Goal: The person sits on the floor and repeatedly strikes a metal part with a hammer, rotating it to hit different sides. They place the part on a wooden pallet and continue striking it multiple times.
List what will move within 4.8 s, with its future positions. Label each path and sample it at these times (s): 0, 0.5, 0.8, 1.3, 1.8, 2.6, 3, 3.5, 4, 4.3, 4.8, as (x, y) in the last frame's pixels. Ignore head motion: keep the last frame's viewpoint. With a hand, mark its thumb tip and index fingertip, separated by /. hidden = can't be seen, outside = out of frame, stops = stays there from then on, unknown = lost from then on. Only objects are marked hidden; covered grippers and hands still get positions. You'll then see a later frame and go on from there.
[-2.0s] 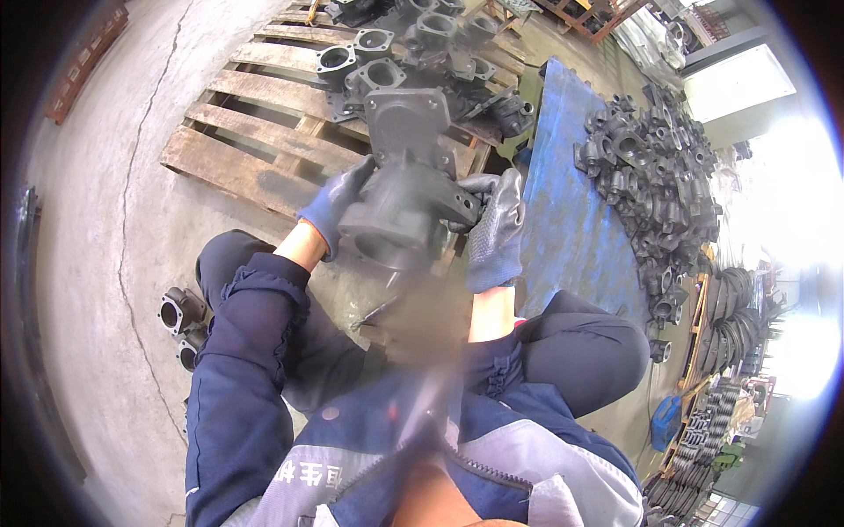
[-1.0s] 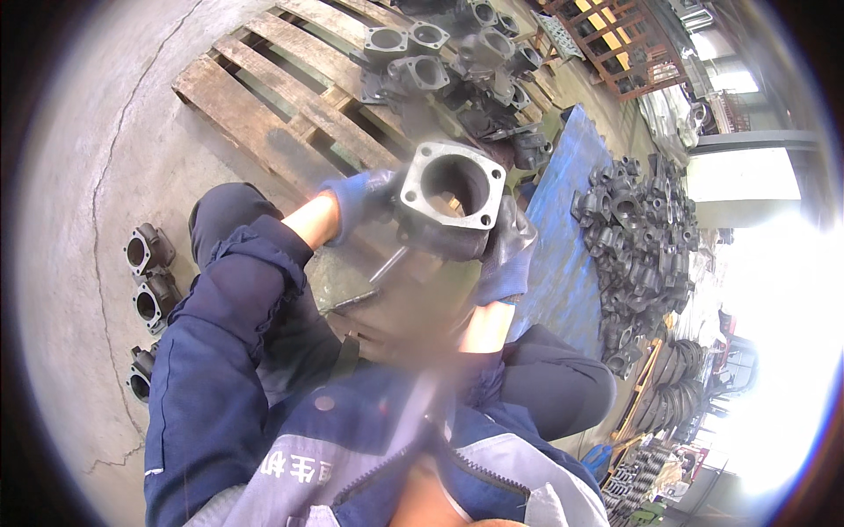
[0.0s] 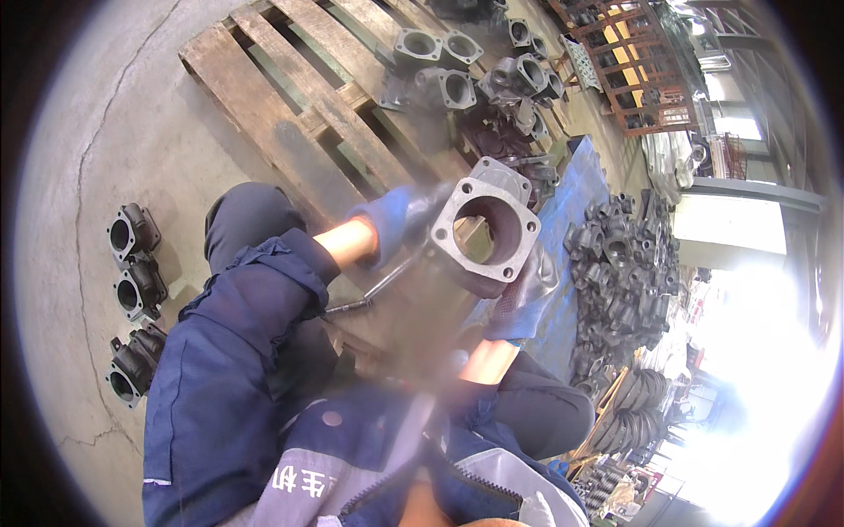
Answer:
dark cast metal housing with flanges: (483, 231) (490, 230) (492, 220) (462, 193) (446, 196) (455, 195) (397, 222) (362, 220) (362, 217) (372, 211) (376, 212)
steel hammer: (390, 279) (390, 279) (390, 279) (390, 279) (390, 279) (390, 279) (390, 279) (390, 279) (390, 279) (416, 261) (425, 261)
left hand: (458, 205)/(453, 212) (455, 162)/(458, 207) (415, 175)/(436, 194) (398, 212)/(405, 145) (414, 232)/(431, 197) (405, 143)/(428, 169) (387, 152)/(378, 183) (354, 170)/(353, 168) (331, 213)/(329, 188) (365, 245)/(388, 208) (354, 216)/(358, 198)
right hand: (535, 246)/(518, 254) (541, 253)/(521, 249) (557, 265)/(535, 250) (520, 253)/(515, 231) (434, 281)/(513, 246) (505, 244)/(491, 231) (446, 235)/(432, 234) (384, 245)/(385, 242) (372, 278)/(374, 278) (351, 275)/(351, 278) (364, 256)/(355, 265)

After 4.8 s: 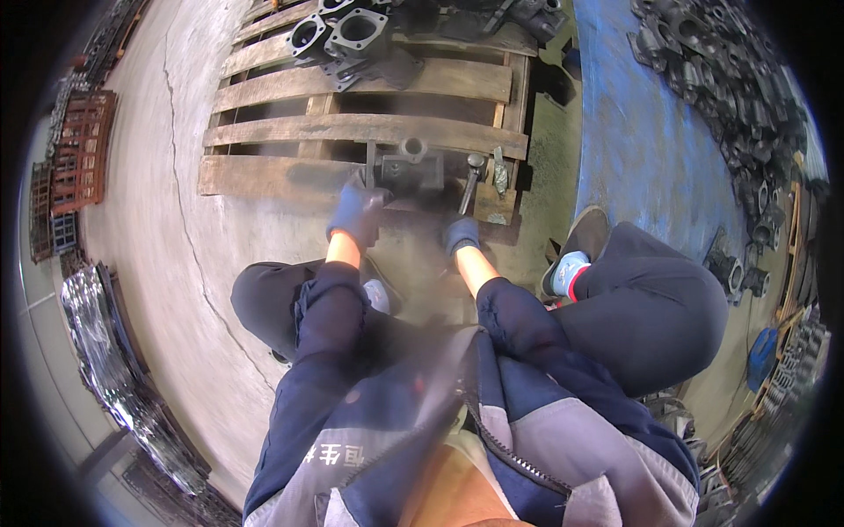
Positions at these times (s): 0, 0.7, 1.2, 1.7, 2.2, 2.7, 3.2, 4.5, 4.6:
dark cast metal housing with flanges: (405, 171) (409, 174) (400, 179) (405, 175) (397, 179) (410, 177) (391, 153) (365, 166) (365, 166)
steel hammer: (471, 184) (366, 183) (370, 192) (380, 196) (392, 150) (406, 150) (459, 114) (319, 95) (301, 105)
left hand: (386, 191)/(382, 172) (390, 185)/(391, 171) (392, 176)/(394, 159) (395, 176)/(397, 157) (387, 192)/(391, 166) (398, 191)/(404, 164) (406, 163)/(410, 151) (476, 262)/(472, 258) (476, 258)/(473, 252)
right hand: (442, 208)/(440, 221) (452, 176)/(444, 190) (445, 185)/(457, 194) (451, 190)/(463, 186) (442, 162)/(454, 164) (442, 170)/(461, 166) (492, 131)/(496, 138) (430, 122)/(436, 134) (414, 128)/(422, 138)

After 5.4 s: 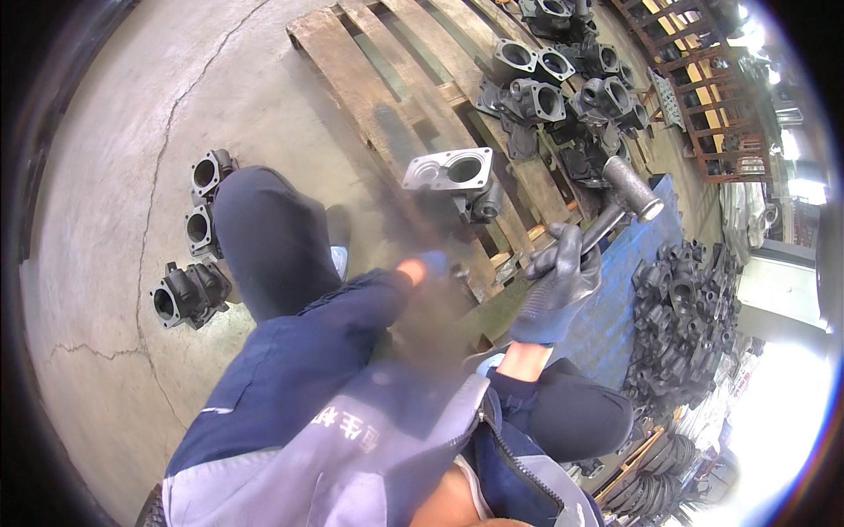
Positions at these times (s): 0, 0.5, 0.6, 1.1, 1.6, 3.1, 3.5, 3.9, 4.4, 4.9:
steel hammer: (615, 211) (598, 209) (587, 206) (548, 195) (536, 192) (516, 171) (532, 135) (482, 168) (539, 166) (746, 246)
steel punch rod: (455, 271) (398, 134) (409, 138) (425, 146) (436, 138) (437, 150) (453, 159) (434, 143) (440, 147) (450, 158)
left hand: (445, 275)/(447, 270) (413, 138)/(415, 127) (423, 147)/(424, 133) (441, 150)/(441, 135) (448, 150)/(445, 139) (428, 146)/(442, 149) (451, 162)/(456, 155) (428, 142)/(441, 140) (430, 144)/(443, 147) (450, 158)/(457, 158)
right hand: (571, 230)/(562, 230) (557, 234)/(543, 238) (546, 232)/(533, 238) (526, 230)/(508, 235) (517, 228)/(498, 233) (505, 217)/(491, 209) (520, 200)/(505, 195) (470, 208)/(458, 206) (514, 219)/(498, 219) (599, 206)/(581, 170)

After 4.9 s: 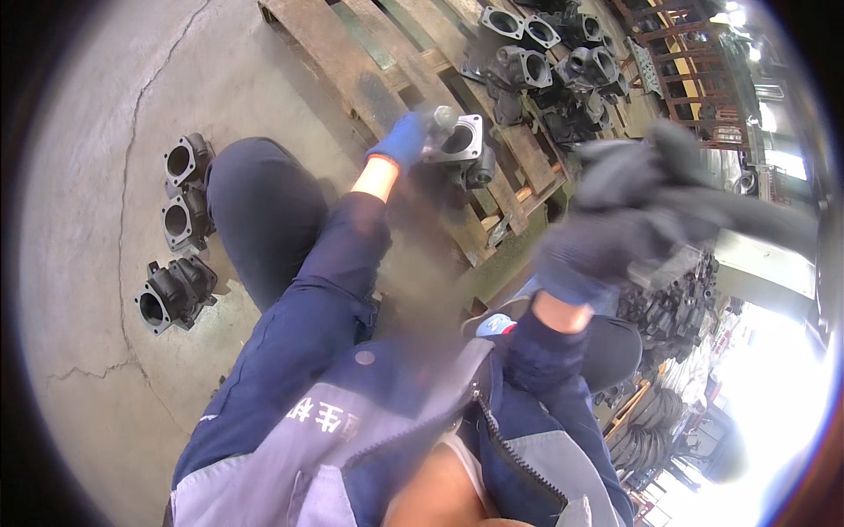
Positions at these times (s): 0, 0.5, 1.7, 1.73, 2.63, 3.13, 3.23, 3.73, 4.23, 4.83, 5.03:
steel hammer: (745, 217) (504, 141) (548, 112) (548, 111) (490, 119) (456, 117) (478, 112) (512, 118) (517, 100) stops
steel punch rod: (439, 124) (406, 94) (406, 97) (408, 99) (415, 113) (409, 112) (404, 107) (418, 114) (425, 118) stops
left hand: (439, 124)/(444, 124) (400, 96)/(415, 91) (416, 108)/(421, 95) (419, 108)/(424, 96) (426, 116)/(424, 106) (403, 105)/(419, 100) (394, 108)/(409, 107) (409, 106)/(428, 107) (414, 112)/(428, 114) stops
right hand: (621, 175)/(597, 140) (488, 181)/(469, 192) (505, 157)/(499, 152) (510, 157)/(503, 151) (483, 169)/(462, 171) (440, 150)/(441, 145) (462, 164)/(458, 162) (497, 169)/(484, 169) (488, 167)/(484, 161) (496, 159)/(482, 165) (495, 159)/(478, 168)

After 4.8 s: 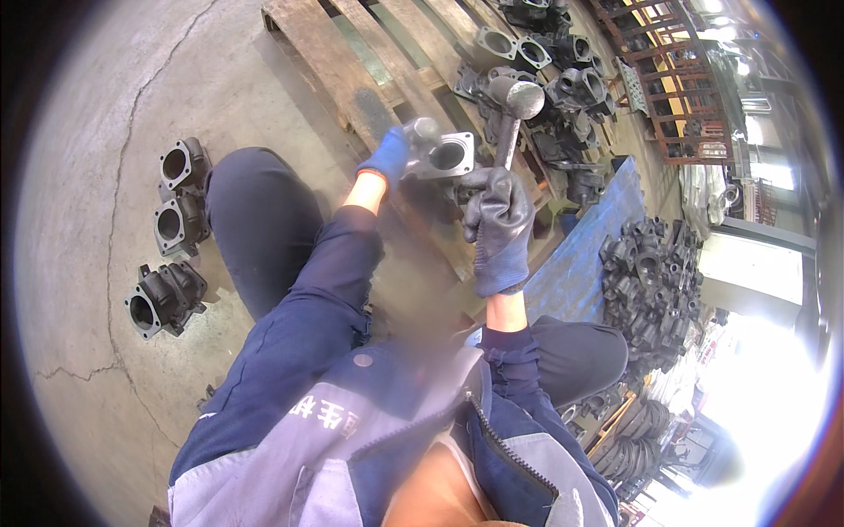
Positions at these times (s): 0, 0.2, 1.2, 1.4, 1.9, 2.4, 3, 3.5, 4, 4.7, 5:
dark cast metal housing with flanges: (446, 161) (446, 161) (446, 161) (446, 161) (446, 161) (446, 161) (446, 161) (450, 169) (459, 184) (481, 177) (504, 157)
steel hammer: (512, 124) (510, 125) (524, 155) (522, 146) (698, 142) (468, 191) (406, 264) (407, 272) stops
steel punch rod: (422, 136) (422, 136) (414, 130) (416, 132) (424, 137) (408, 122) (393, 200) (384, 252) stops
left hand: (411, 128)/(427, 127) (412, 130)/(427, 129) (403, 124)/(419, 123) (407, 127)/(421, 129) (406, 133)/(422, 132) (416, 131)/(424, 133) (368, 198)/(356, 194) (401, 174)/(383, 164) (436, 178)/(435, 158) (466, 143)/(453, 139) (463, 120)/(454, 111)
right hand: (490, 176)/(475, 181) (489, 176)/(471, 185) (506, 193)/(479, 202) (485, 208)/(479, 193) (602, 170)/(564, 131) (452, 230)/(450, 239) (404, 294)/(407, 292) (404, 269)/(403, 268) (452, 199)/(445, 203) (482, 184)/(476, 179) (527, 156)/(525, 154)

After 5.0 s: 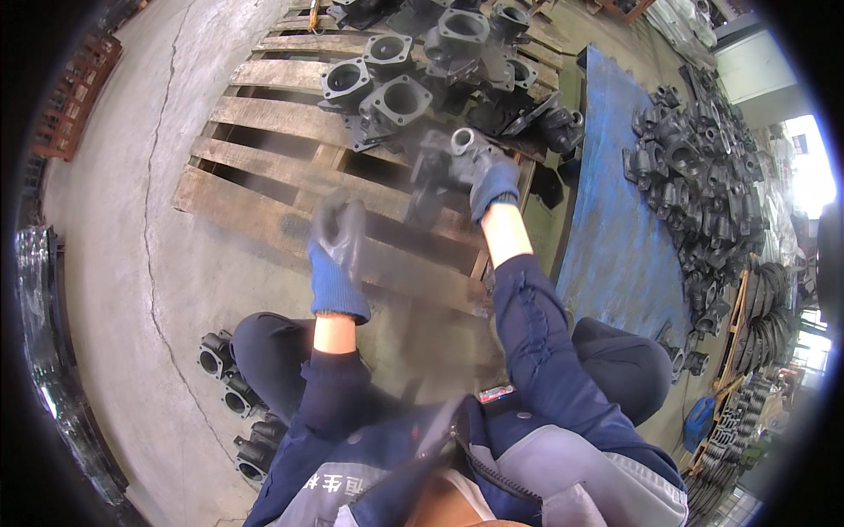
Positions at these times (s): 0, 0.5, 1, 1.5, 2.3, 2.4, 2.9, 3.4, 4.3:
dark cast metal housing with flanges: (448, 171) (548, 122) (552, 115) stops
dark cast metal housing with flanges: (670, 358) (670, 358) (670, 358) (666, 352) (630, 317) (629, 297) (441, 282) (404, 262) (411, 268)
left hand: (352, 206)/(345, 197) (385, 212)/(381, 200) (428, 268)/(429, 259) (386, 258)/(387, 249) (360, 223)/(359, 214) (347, 205)/(350, 198) (243, 181)/(257, 160) (235, 207)/(244, 187) (371, 270)/(370, 265)
right hand: (469, 153)/(467, 150) (540, 162)/(539, 149) (597, 321)/(600, 322) (655, 355)/(662, 355) (639, 307)/(634, 299) (642, 289)/(634, 281) (477, 203)/(458, 219) (419, 251)/(418, 246) (437, 255)/(430, 256)

